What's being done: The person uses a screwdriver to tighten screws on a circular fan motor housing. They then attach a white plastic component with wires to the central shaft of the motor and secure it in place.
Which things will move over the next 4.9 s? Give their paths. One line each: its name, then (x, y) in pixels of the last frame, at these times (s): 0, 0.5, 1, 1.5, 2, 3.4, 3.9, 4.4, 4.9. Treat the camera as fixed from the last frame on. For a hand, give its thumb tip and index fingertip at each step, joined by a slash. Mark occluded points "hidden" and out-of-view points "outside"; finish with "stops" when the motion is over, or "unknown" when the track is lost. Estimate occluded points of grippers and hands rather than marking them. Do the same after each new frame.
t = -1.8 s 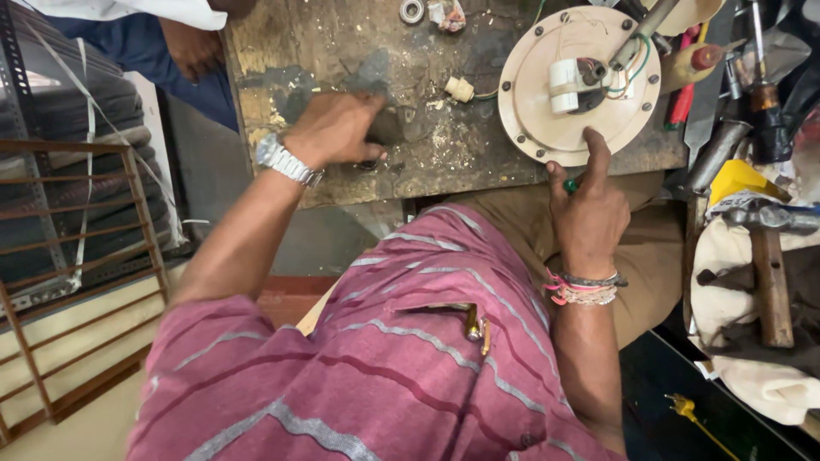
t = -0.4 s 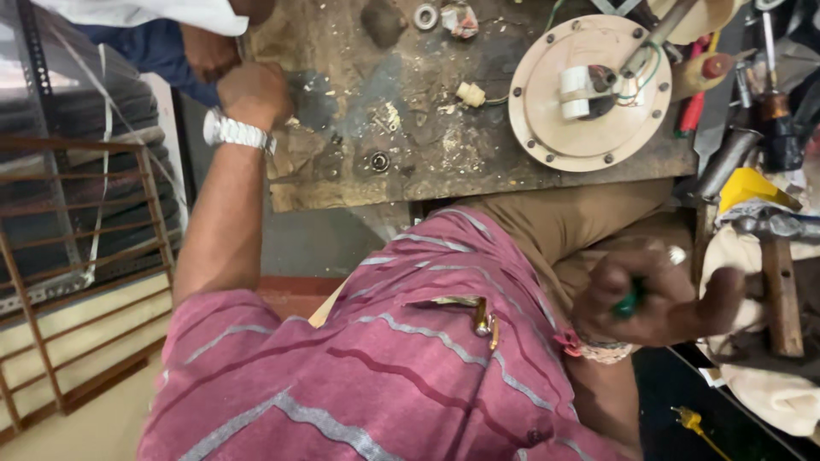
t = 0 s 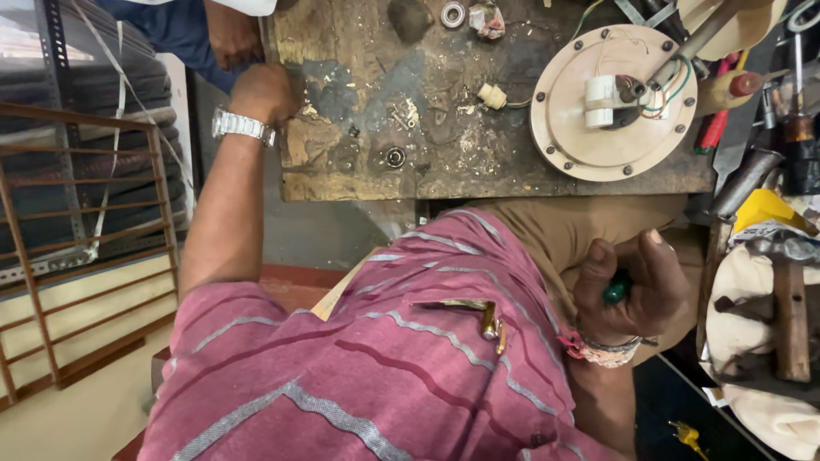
green-handled screwdriver: (616, 289) (634, 232) (576, 207) (576, 207) (580, 207) (659, 254) (656, 215) (631, 196) (620, 200)
dark metal block: (410, 18) (410, 18) (413, 23) (409, 14) hidden (399, 61) stops
crumpled white wrapper: (486, 20) (486, 20) (486, 20) (486, 20) outside outside stops
left hand: (293, 96)/(282, 94) (326, 59)/(316, 38) (419, 51)/outside (418, 49)/(408, 19) outside (571, 169)/(557, 77) (564, 163)/(559, 65) (569, 178)/(551, 97) (458, 104)/(465, 64)
right hand: (606, 247)/(660, 242) (621, 187)/(710, 171) (557, 196)/(623, 142) (558, 197)/(624, 140) (560, 198)/(626, 141) (660, 253)/(680, 260) (639, 229)/(661, 230) (628, 213)/(642, 210) (618, 218)/(630, 219)

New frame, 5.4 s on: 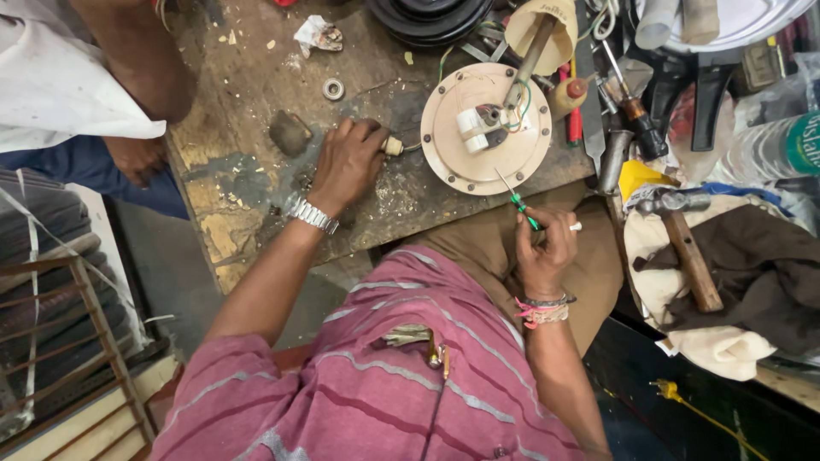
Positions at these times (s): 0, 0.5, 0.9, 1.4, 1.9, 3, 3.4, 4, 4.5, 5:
cream circular fan motor housing: (486, 129) (486, 129) (486, 129) (485, 131) (444, 153) (445, 153) (496, 139) stops
green-handled screwdriver: (518, 201) (519, 202) (561, 229) (540, 176) (499, 200) (502, 205) (543, 200) (610, 225) (590, 223) (589, 224)
cream plastic connector with wires: (392, 146) (386, 133) (387, 126) stops
black round fan motor: (429, 10) (429, 10) (429, 10) (429, 10) (429, 10) (429, 10) (429, 10) outside outside hidden
metal downrod with cream canopies: (542, 33) (542, 33) (542, 33) (542, 33) (525, 51) (516, 45) (537, 44) (535, 33) stops
white cylindrical capacitor: (471, 131) (471, 131) (471, 131) (469, 132) (430, 162) (435, 165) (493, 147) stops
left hand: (380, 155)/(387, 134) (392, 142)/(390, 112) (425, 150)/(408, 122) (432, 136)/(422, 108) (404, 176)/(385, 129) (415, 183)/(391, 126) (460, 161)/(439, 104) (433, 58)/outside (425, 40)/outside unknown
right hand: (523, 214)/(530, 213) (522, 215)/(531, 214) (570, 222)/(570, 219) (526, 168)/(551, 140) (477, 197)/(508, 157) (477, 202)/(510, 163) (523, 189)/(559, 161) (587, 212)/(598, 199) (572, 209)/(580, 200) (571, 211)/(577, 203)

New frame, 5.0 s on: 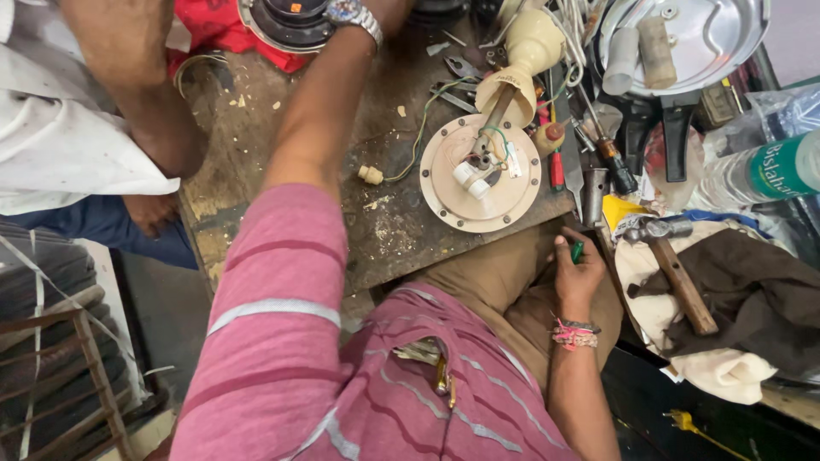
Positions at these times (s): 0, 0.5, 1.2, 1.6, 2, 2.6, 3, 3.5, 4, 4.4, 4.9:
crumpled white wrapper: (313, 99) (313, 99) (313, 99) (313, 99) (313, 99) (313, 99) (313, 99) (313, 99) (327, 92) (332, 63) (363, 91)

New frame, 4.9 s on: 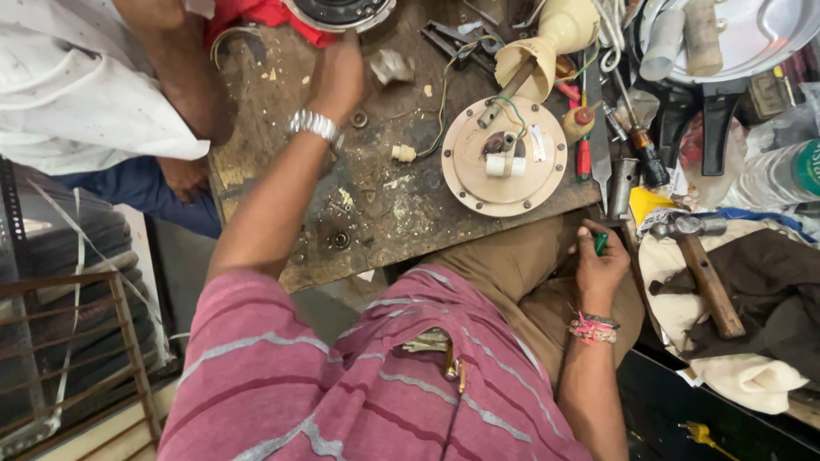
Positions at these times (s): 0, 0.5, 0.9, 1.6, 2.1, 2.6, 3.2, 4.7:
green-handled screwdriver: (600, 242) (601, 242) (599, 242) (597, 241) (601, 241) (603, 238) (599, 238) (526, 240)
dark metal block: (318, 162) (318, 162) (318, 162) (365, 132) (416, 62) stops
cream plastic connector with wires: (404, 152) (399, 115) (362, 76) stops
left hand: (365, 59)/(359, 50) (384, 115)/(392, 97) (331, 130)/(324, 110) (376, 128)/(374, 85) (395, 107)/(394, 96) (312, 188)/(316, 183) (316, 204)/(320, 186) (491, 227)/(487, 216)
right hand: (582, 229)/(585, 222) (581, 228)/(585, 222) (581, 228)/(584, 222) (578, 228)/(582, 222) (583, 226)/(586, 219) (584, 224)/(587, 219) (580, 226)/(583, 219) (505, 233)/(509, 218)

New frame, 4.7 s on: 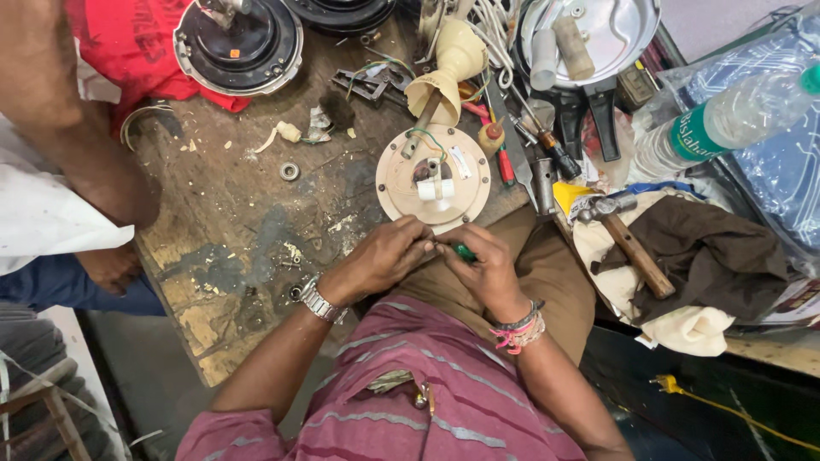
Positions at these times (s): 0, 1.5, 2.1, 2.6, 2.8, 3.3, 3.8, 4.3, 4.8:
cream circular fan motor housing: (433, 178) (422, 182) (420, 184) stops
green-handled screwdriver: (463, 251) (450, 260) (462, 193) (442, 192) (445, 190) (447, 180) stops
white cylindrical capacitor: (436, 190) (414, 190) (407, 187) (405, 192) (404, 193) (411, 199) stops
left hand: (429, 247)/(424, 238) (416, 209)/(392, 170) (420, 207)/(394, 166) (415, 210)/(394, 173) (413, 211)/(394, 173) (422, 218)/(400, 181) (423, 182)/(422, 168) stops
right hand: (443, 249)/(443, 235) (437, 264)/(433, 241) (446, 196)/(452, 188) (424, 193)/(431, 185) (423, 192)/(442, 179) (428, 193)/(424, 166) (434, 196)/(433, 173) (428, 190)/(431, 165) (428, 189)/(431, 163)

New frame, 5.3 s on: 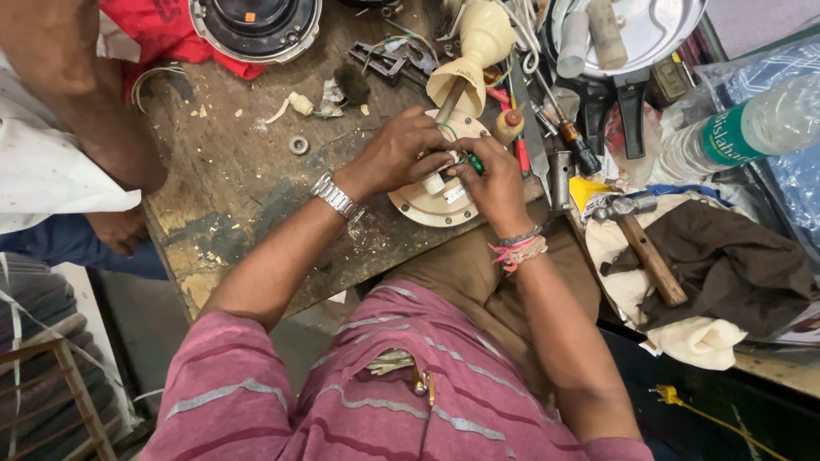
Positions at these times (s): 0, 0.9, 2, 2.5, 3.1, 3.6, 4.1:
left hand: (447, 162)/(451, 146) (442, 189)/(440, 140) (445, 197)/(434, 142) (445, 197)/(437, 142) (449, 197)/(445, 140) (446, 191)/(445, 143) (448, 185)/(443, 140)
right hand: (453, 166)/(456, 144) (447, 170)/(455, 141) (451, 173)/(459, 148) (450, 171)/(458, 148) (454, 167)/(462, 145) (452, 171)/(460, 146) (461, 170)/(477, 141)

